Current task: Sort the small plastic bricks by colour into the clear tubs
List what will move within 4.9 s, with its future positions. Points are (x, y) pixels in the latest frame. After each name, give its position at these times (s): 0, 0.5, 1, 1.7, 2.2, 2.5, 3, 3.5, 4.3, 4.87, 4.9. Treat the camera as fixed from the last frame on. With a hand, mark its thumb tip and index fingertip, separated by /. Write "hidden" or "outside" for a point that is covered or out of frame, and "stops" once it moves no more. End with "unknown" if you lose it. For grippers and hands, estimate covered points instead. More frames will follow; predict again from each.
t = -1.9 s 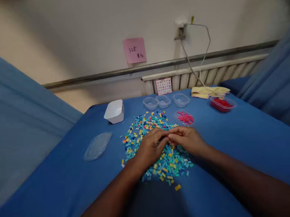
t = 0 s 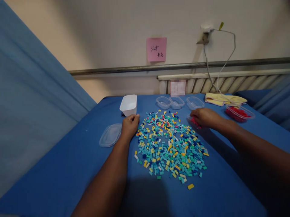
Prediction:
pile of small mixed-colour plastic bricks: (170, 145) (170, 145) (170, 145) (170, 145) (170, 145) (170, 145) (167, 146) (167, 147) (166, 147) stops
right hand: (195, 118)/(191, 118) (182, 114)/(178, 115) (178, 114)/(174, 113) (178, 126)/(176, 128) (200, 117)/(200, 118) (197, 114)/(196, 115) (151, 131)/(151, 119) (147, 167)/(143, 142) (181, 161)/(172, 141) (176, 158)/(168, 139) (177, 159)/(169, 140)

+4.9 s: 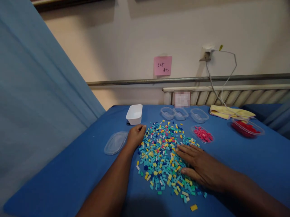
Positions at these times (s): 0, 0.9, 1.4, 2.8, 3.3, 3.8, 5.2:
pile of small mixed-colour plastic bricks: (168, 159) (175, 157) stops
left hand: (146, 126)/(146, 131) (154, 152)/(155, 156) (152, 144)/(156, 146) (185, 148)/(180, 149) (193, 151)/(189, 143) (175, 133)/(173, 130) (174, 138)/(175, 140)
right hand: (181, 173)/(173, 152) (199, 148)/(196, 156) (199, 148)/(199, 157) (190, 154)/(188, 152) (188, 153)/(184, 152) (211, 131)/(210, 130) (217, 127)/(215, 130)

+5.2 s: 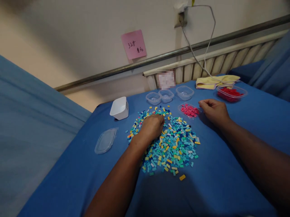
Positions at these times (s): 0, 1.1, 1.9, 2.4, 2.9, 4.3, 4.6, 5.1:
left hand: (161, 123)/(163, 125) (158, 124)/(158, 121) (161, 125)/(165, 125) (160, 123)/(164, 123) (161, 125)/(164, 127) (147, 105)/(151, 104) (142, 118)/(146, 117) (141, 126)/(142, 126)

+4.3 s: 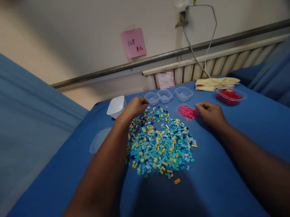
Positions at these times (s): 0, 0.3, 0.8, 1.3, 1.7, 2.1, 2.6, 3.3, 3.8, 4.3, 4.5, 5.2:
left hand: (145, 106)/(149, 105) (140, 119)/(143, 118) (138, 126)/(139, 126) (133, 118)/(137, 116) (135, 122)/(138, 120) (138, 116)/(141, 115) (178, 108)/(180, 111) (149, 109)/(151, 108) (144, 119)/(147, 119) (147, 120)/(149, 119) (146, 120)/(148, 119) (150, 118)/(153, 118)

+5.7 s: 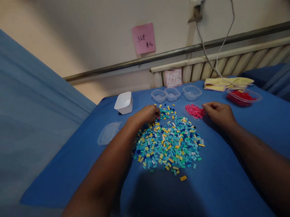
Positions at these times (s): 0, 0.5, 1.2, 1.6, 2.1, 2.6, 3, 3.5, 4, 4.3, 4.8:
left hand: (156, 116)/(160, 117) (153, 120)/(156, 121) (157, 121)/(159, 121) (160, 116)/(161, 117) (195, 107)/(197, 106) (157, 105)/(160, 105) (156, 114)/(159, 114) (155, 116)/(159, 116) (168, 114)/(168, 114) (193, 108)/(193, 108) (146, 103)/(148, 107)
right hand: (204, 106)/(204, 110) (204, 106)/(204, 110) (204, 106)/(204, 110) (203, 105)/(202, 109) (203, 104)/(201, 109) (203, 105)/(201, 109) (203, 105)/(202, 109) (203, 106)/(202, 109) (202, 105)/(201, 109) (202, 104)/(201, 108) (204, 104)/(202, 103)

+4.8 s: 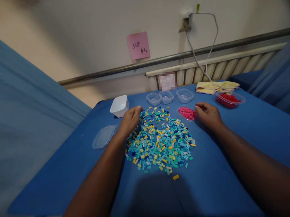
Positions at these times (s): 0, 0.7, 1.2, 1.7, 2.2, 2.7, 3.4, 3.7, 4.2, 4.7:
pile of small mixed-colour plastic bricks: (159, 140) (160, 142) (159, 142) (159, 142) (157, 143) (156, 142) (155, 142) (151, 141) (152, 141) (154, 141)
left hand: (141, 107)/(144, 111) (141, 127)/(139, 120) (158, 140)/(154, 127) (157, 132)/(154, 122) (143, 126)/(140, 120) (164, 148)/(160, 131) (144, 127)/(143, 120) (139, 124)/(138, 120) (136, 123)/(136, 120) (153, 137)/(152, 125)
right hand: (196, 107)/(194, 106) (186, 118)/(195, 108) (170, 148)/(165, 130) (155, 138)/(156, 124) (151, 126)/(153, 117) (163, 163)/(158, 143) (146, 164)/(146, 141) (142, 134)/(145, 122) (136, 140)/(140, 126) (157, 160)/(157, 140)

